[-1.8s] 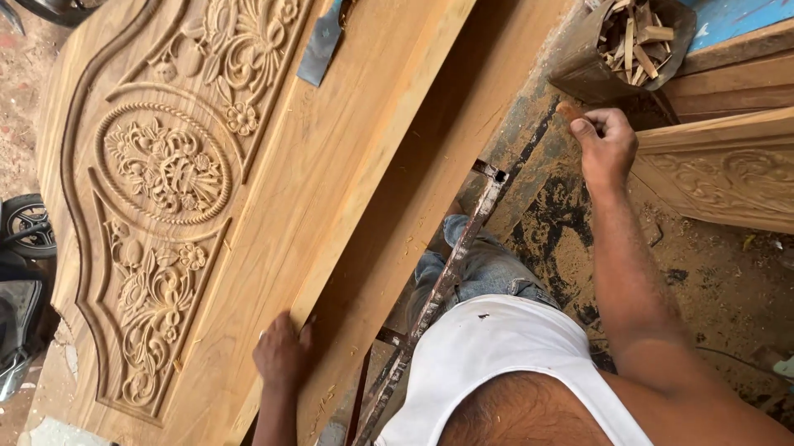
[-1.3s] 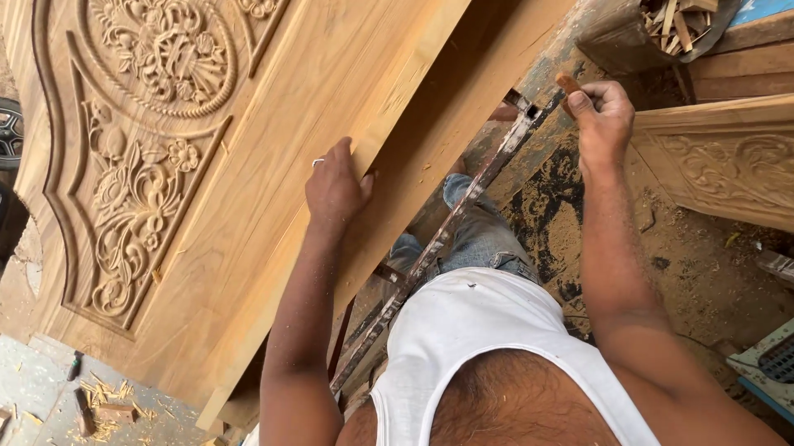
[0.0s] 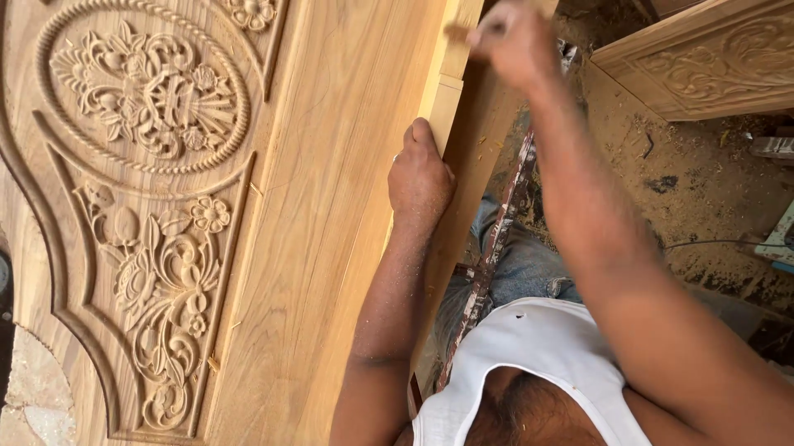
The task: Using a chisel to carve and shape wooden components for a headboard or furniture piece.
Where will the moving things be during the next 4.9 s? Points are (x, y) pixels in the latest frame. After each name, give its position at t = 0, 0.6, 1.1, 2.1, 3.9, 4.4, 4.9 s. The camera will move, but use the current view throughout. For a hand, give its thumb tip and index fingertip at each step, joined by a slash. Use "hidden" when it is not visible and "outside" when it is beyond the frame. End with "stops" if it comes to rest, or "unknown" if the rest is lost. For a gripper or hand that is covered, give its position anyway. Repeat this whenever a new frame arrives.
small brown wooden marking gauge: (469, 35) (458, 47) (502, 139) (572, 289) (289, 293) stops
left hand: (433, 161)/(422, 137) (432, 156)/(421, 131) (442, 155)/(422, 138) (373, 410)/(351, 423) (372, 395)/(342, 379) (373, 401)/(345, 386) (368, 395)/(343, 389)
right hand: (469, 38)/(480, 39) (457, 50)/(473, 50) outside (570, 299)/(572, 288) unknown

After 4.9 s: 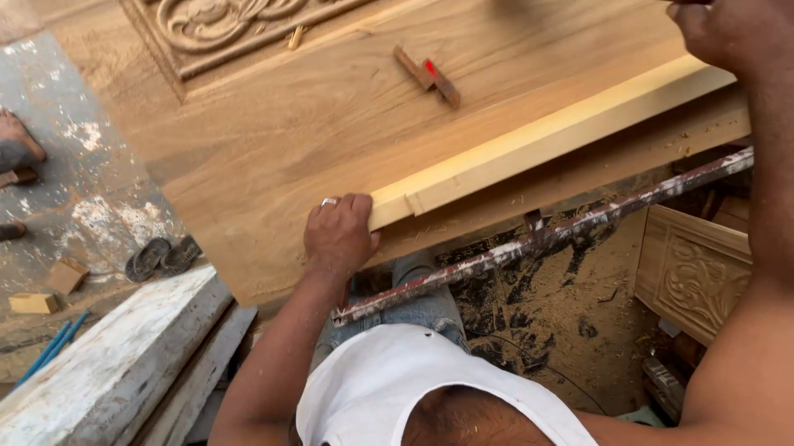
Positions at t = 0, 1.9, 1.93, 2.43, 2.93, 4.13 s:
wide flat chisel with dark handle: hidden (301, 291) (300, 292) (289, 292) (285, 272) (283, 264)
left hand: (374, 231)/(365, 204) (287, 249)/(254, 216) (286, 249)/(251, 216) (276, 247)/(238, 217) (270, 235)/(243, 212) (268, 236)/(228, 208)

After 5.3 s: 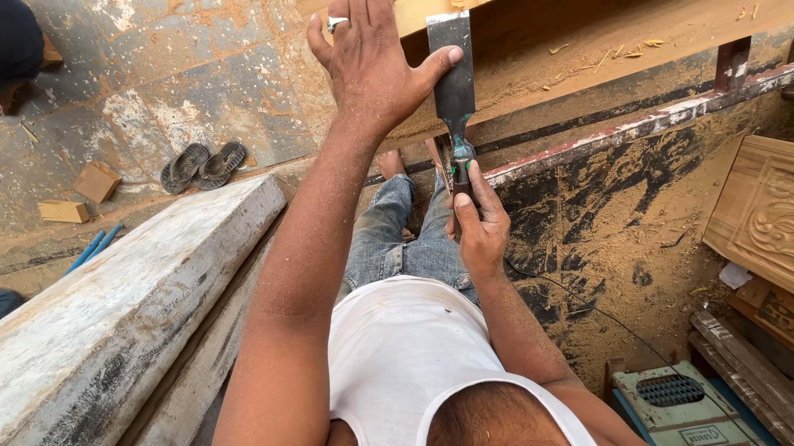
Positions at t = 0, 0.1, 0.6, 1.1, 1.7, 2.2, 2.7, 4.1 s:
wide flat chisel with dark handle: (457, 120) (457, 118) (443, 108) (465, 119) (464, 116) (465, 117) (454, 54) (536, 44)
left hand: (453, 55)/outside (454, 53)/outside (435, 40)/outside (456, 62)/outside (450, 56)/outside (453, 56)/outside (435, 32)/(399, 5) (456, 54)/outside
right hand: (461, 198)/(473, 164) (460, 196)/(471, 161) (456, 183)/(465, 147) (470, 197)/(480, 164) (469, 193)/(480, 158) (471, 193)/(481, 158) (465, 146)/(475, 106) (513, 138)/(544, 93)

